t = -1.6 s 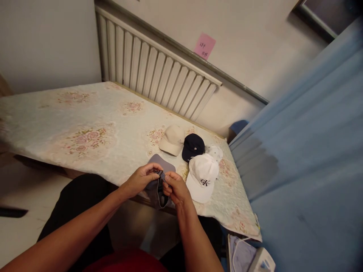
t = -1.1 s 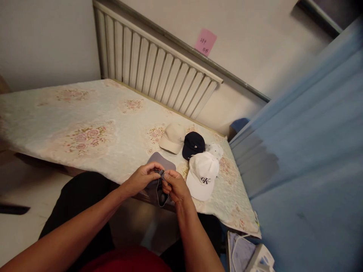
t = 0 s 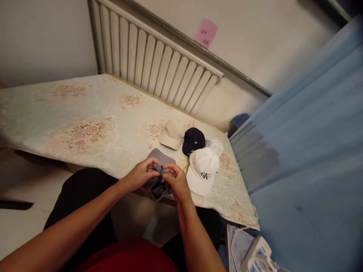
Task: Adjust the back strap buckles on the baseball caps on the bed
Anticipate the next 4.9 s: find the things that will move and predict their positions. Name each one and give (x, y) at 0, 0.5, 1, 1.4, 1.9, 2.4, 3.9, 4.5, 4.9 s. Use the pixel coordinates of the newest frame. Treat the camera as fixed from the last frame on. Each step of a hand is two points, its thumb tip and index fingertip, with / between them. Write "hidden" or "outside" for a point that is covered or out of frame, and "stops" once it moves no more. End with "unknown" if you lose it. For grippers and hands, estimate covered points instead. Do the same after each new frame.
left hand: (160, 174)/(161, 168) (158, 176)/(159, 173) (163, 170)/(160, 173) (165, 171)/(159, 173) (159, 171)/(154, 173) (157, 172)/(153, 173) (156, 175)/(152, 175) (160, 164)/(155, 174) (156, 180)/(156, 177)
right hand: (164, 174)/(164, 168) (162, 177)/(161, 171) (159, 179)/(161, 172) (162, 179)/(161, 173) (163, 180)/(161, 174) (161, 183)/(161, 173) (161, 178)/(159, 178) (160, 179)/(158, 177) (161, 179)/(158, 175)

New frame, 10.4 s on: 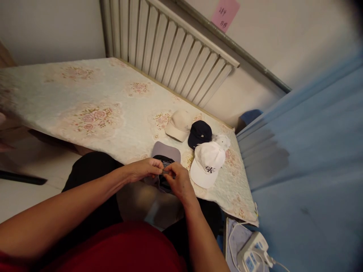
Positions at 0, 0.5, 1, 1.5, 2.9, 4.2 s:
left hand: (164, 172)/(162, 172) (164, 172)/(161, 172) (163, 174)/(162, 174) (162, 175)/(162, 175) (159, 172)/(157, 171) (156, 175)/(153, 177)
right hand: (166, 174)/(164, 172) (166, 173)/(163, 171) (167, 175)/(163, 170) (165, 176)/(161, 171) (168, 178)/(164, 172) (166, 188)/(167, 188)

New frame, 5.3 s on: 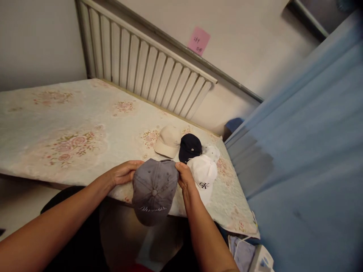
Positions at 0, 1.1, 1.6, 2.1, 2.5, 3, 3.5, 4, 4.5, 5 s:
gray baseball cap with white lettering: (155, 190) hidden hidden (168, 162) stops

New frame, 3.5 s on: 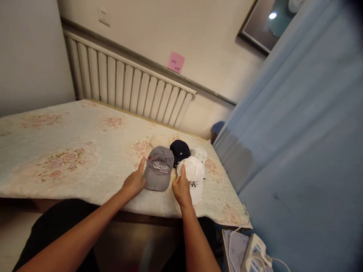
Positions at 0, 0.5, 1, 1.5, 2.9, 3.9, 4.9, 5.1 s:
gray baseball cap with white lettering: (159, 168) (159, 168) (159, 168) (159, 168) (159, 168) (153, 174) (137, 176) (132, 171)
left hand: (142, 179)/(142, 158) (142, 180)/(143, 159) (142, 179)/(143, 159) (142, 180)/(144, 160) (145, 179)/(145, 168) (135, 158)/(145, 164) (125, 161)/(123, 162) (127, 160)/(129, 160)
right hand: (179, 180)/(184, 164) (178, 181)/(183, 165) (177, 182)/(182, 165) (177, 182)/(182, 166) (175, 185)/(180, 174) (160, 190)/(165, 183) (157, 161)/(157, 162) (159, 157)/(158, 156)

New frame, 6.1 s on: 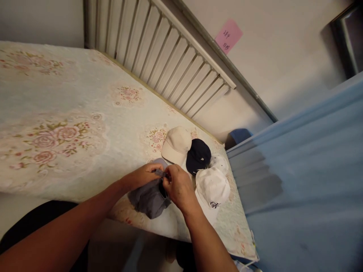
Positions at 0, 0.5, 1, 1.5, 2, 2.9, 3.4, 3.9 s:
gray baseball cap with white lettering: (151, 191) (151, 192) (154, 193) (153, 193) (152, 195) (150, 184) (136, 131) (112, 134)
left hand: (163, 176)/(162, 178) (166, 177)/(162, 181) (166, 177)/(163, 181) (165, 179)/(164, 183) (163, 177)/(165, 177) (151, 156)/(150, 160) (139, 162)/(140, 164) (152, 200)/(153, 200)
right hand: (168, 178)/(164, 174) (169, 181)/(166, 178) (168, 180)/(167, 174) (169, 179)/(170, 177) (168, 180)/(165, 177) (173, 196)/(164, 187) (163, 129)/(165, 128) (129, 140)/(128, 140)

